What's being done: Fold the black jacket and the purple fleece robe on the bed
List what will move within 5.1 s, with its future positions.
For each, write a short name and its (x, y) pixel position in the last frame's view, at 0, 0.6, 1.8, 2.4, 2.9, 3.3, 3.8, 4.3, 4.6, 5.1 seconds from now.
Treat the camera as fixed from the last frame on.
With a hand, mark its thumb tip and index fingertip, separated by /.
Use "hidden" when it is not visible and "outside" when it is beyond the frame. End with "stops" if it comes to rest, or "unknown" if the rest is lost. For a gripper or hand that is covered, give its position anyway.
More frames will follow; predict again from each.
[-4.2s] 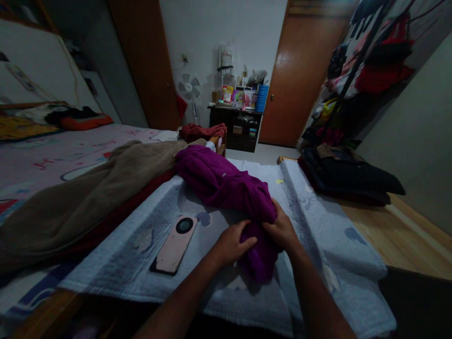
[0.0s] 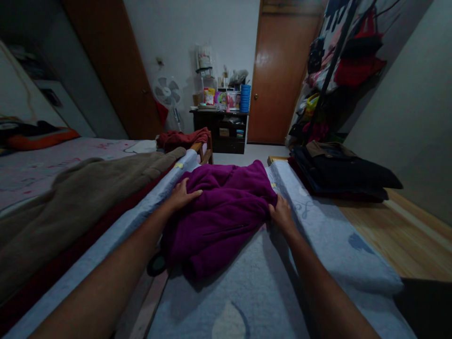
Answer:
purple fleece robe: (220, 209) (219, 211) (221, 213) (219, 214) (222, 214) (225, 211) (225, 211) (223, 210) (228, 210) (232, 211)
left hand: (202, 193)/(190, 180) (197, 256)/(205, 231) (212, 256)/(212, 247) (199, 248)/(200, 240) (196, 249)/(196, 238) (207, 268)/(204, 249) (225, 282)/(217, 245) (209, 271)/(214, 247) (200, 254)/(200, 238) (229, 278)/(241, 254)
right hand: (271, 205)/(274, 194) (236, 253)/(233, 218) (225, 292)/(234, 248) (223, 298)/(212, 286) (306, 260)/(296, 251) (349, 245)/(337, 233) (276, 243)/(276, 223) (278, 231)/(271, 223) (295, 209)/(288, 206) (334, 207)/(327, 199)

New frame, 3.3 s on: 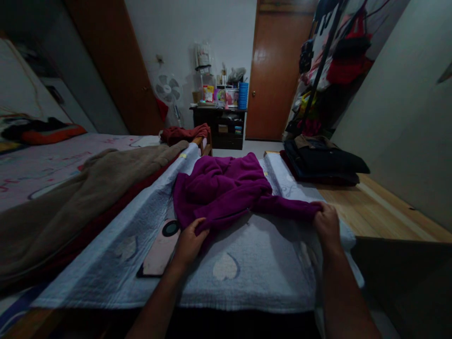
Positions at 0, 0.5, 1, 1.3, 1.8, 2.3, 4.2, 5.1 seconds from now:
purple fleece robe: (222, 188) (223, 190) (221, 190) (225, 187) (228, 189) (233, 196) (225, 208) (225, 211)
left hand: (208, 228)/(206, 217) (223, 240)/(216, 215) (210, 233)/(214, 217) (203, 216)/(203, 207) (225, 231)/(234, 215) (262, 264)/(267, 241) (165, 201)/(163, 195) (194, 241)/(202, 228)
right hand: (317, 211)/(310, 204) (264, 215)/(265, 201) (265, 206)/(261, 201) (279, 187)/(274, 186) (310, 186)/(307, 180) (254, 203)/(255, 194) (294, 227)/(286, 217) (290, 232)/(282, 227)

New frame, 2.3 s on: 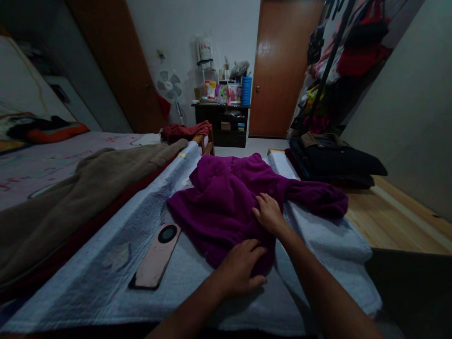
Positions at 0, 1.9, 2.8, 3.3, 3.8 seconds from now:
purple fleece robe: (233, 200) (224, 215) (224, 218) stops
left hand: (264, 279)/(270, 253) (159, 206)/(158, 199) (190, 250)/(198, 236) (216, 268)/(222, 266) (221, 309)/(228, 281)
right hand: (256, 208)/(258, 197) (301, 237)/(291, 225) (297, 244)/(287, 237) (296, 250)/(284, 228) (280, 264)/(273, 256)

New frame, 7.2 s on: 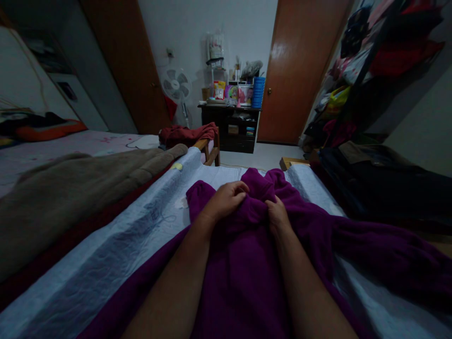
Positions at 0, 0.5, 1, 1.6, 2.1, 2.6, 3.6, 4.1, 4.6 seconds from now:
purple fleece robe: (246, 252) (243, 253) (236, 252) (238, 253) (238, 253) (238, 253) (245, 249) (250, 249) (250, 251)
left hand: (244, 199)/(249, 197) (224, 210)/(227, 207) (185, 174)/(183, 169) (237, 199)/(226, 178) (219, 183)/(208, 176) (218, 199)/(208, 183) (237, 204)/(229, 193) (236, 203)/(227, 191) (216, 187)/(213, 171)

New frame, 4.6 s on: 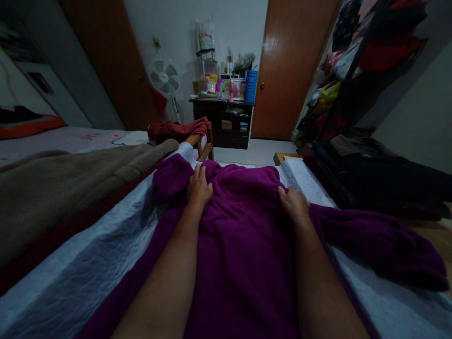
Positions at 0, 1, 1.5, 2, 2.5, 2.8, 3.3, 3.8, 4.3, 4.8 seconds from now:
purple fleece robe: (246, 245) (242, 245) (242, 247) (243, 247) (243, 247) (243, 246) (243, 244) (243, 243) (243, 239) (243, 235)
left hand: (210, 183)/(206, 167) (178, 168)/(178, 161) (192, 178)/(197, 167) (209, 182)/(210, 179) (219, 183)/(214, 180) (217, 193)/(215, 191) (208, 173)/(213, 168) (206, 180)/(217, 172) (213, 169)/(218, 161) (220, 181)/(213, 158)
right hand: (280, 188)/(282, 195) (271, 200)/(268, 191) (272, 187)/(268, 191) (266, 199)/(257, 191) (278, 189)/(267, 182) (272, 185)/(268, 188) (288, 184)/(284, 178) (288, 181)/(284, 174) (277, 183)/(290, 167) (270, 178)/(285, 162)

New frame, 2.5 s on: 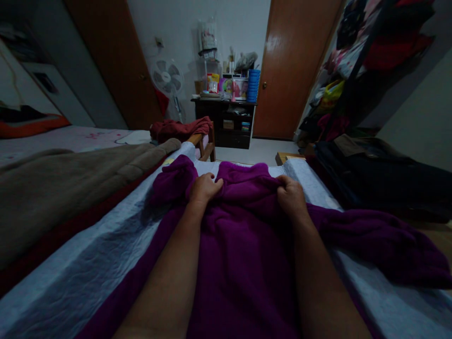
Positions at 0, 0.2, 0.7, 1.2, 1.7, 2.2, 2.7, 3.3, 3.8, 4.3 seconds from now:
purple fleece robe: (245, 247) (245, 247) (246, 244) (245, 243) (245, 239) (245, 235) (244, 233) (238, 232) (240, 229) (245, 227)
left hand: (221, 182)/(216, 180) (219, 192)/(217, 191) (210, 173)/(216, 167) (209, 180)/(219, 171) (216, 168)/(220, 160) (223, 181)/(215, 157) (235, 191)/(229, 180) (228, 175)/(219, 171) (228, 166)/(222, 164) (223, 168)/(226, 166)
right hand: (281, 189)/(270, 182) (275, 185)/(270, 188) (291, 184)/(287, 178) (292, 181)/(287, 174) (280, 183)/(294, 166) (273, 178)/(289, 162) (251, 189)/(253, 182) (250, 189)/(253, 181) (251, 188)/(254, 181) (263, 176)/(263, 177)

